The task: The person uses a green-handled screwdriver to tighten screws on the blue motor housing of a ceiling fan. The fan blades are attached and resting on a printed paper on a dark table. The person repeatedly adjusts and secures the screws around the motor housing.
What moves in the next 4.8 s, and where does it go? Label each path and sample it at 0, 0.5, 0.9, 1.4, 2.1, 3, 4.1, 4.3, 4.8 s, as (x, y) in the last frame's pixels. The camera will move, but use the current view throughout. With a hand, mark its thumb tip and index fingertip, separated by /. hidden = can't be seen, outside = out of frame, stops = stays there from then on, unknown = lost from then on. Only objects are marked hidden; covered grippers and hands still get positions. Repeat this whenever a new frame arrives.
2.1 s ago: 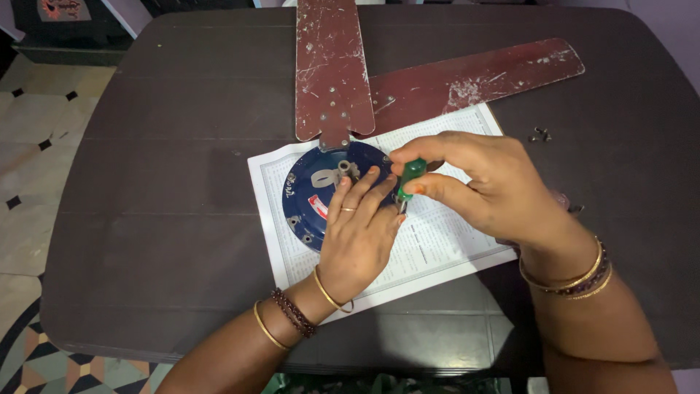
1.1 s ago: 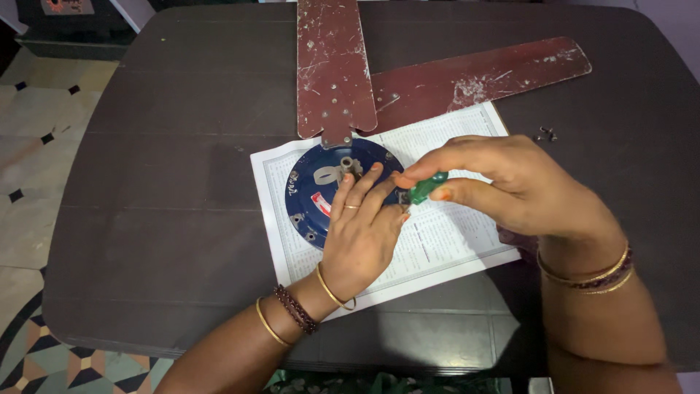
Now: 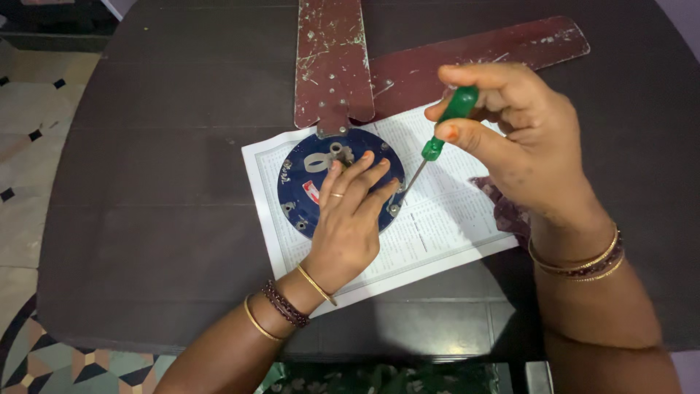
green-handled screwdriver: (439, 140) (424, 153) (422, 156) (414, 159) (418, 163) (402, 177) (416, 173) (415, 172) (406, 156)
left hand: (371, 206)/(395, 183) (374, 206)/(394, 183) (375, 205)/(394, 183) (394, 207)/(396, 188) (397, 212)/(392, 204) (399, 210)/(390, 207) stops
right hand: (443, 132)/(451, 80) (426, 155)/(423, 111) (424, 157)/(420, 114) (405, 165)/(409, 129) (395, 176)/(426, 147) (407, 176)/(387, 154) (421, 175)/(406, 145) (422, 170)/(406, 149) (402, 145)/(406, 120)

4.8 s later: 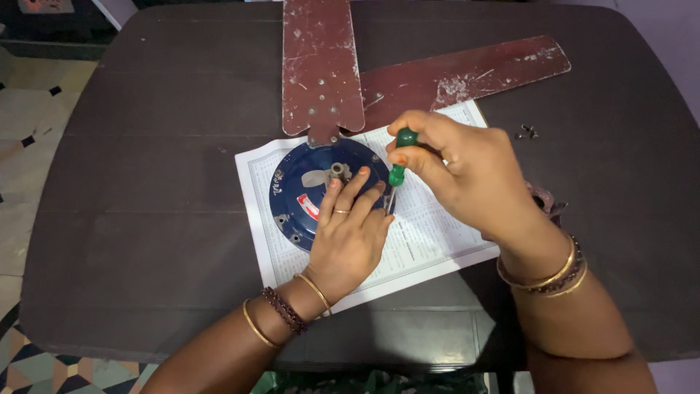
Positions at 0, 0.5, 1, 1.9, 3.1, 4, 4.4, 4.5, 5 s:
green-handled screwdriver: (398, 167) (397, 177) (390, 184) (387, 176) stops
right hand: (395, 157)/(398, 132) (385, 174)/(389, 141) (395, 179)/(381, 153) (375, 188)/(380, 154) (384, 184)/(391, 152) (400, 174)/(388, 141) (396, 177)/(389, 139) (396, 176)/(389, 139) (381, 187)/(391, 147)

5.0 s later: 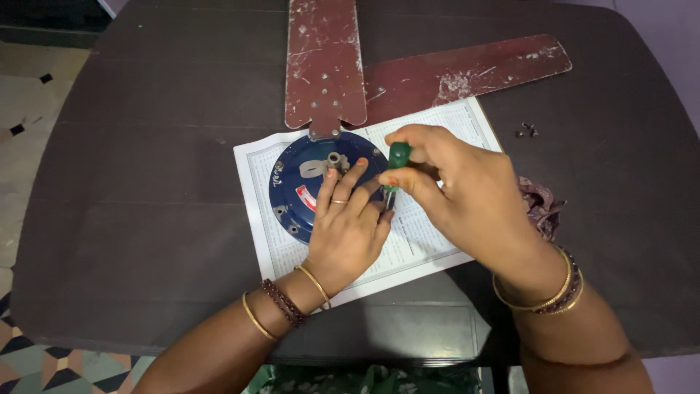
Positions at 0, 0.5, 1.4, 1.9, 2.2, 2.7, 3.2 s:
green-handled screwdriver: (396, 167) (410, 168) (405, 174) (398, 179) (403, 175) (443, 139) (510, 122)
left hand: (389, 215)/(378, 209) (389, 212)/(379, 211) (389, 213)/(379, 210) (388, 212)/(380, 208) (389, 212)/(379, 208) (386, 220)/(383, 190) (390, 231)/(383, 174)
right hand: (385, 178)/(396, 137) (407, 167)/(407, 130) (406, 173)/(401, 140) (393, 181)/(391, 148) (399, 169)/(403, 137) (461, 117)/(488, 116) (537, 112)/(580, 102)

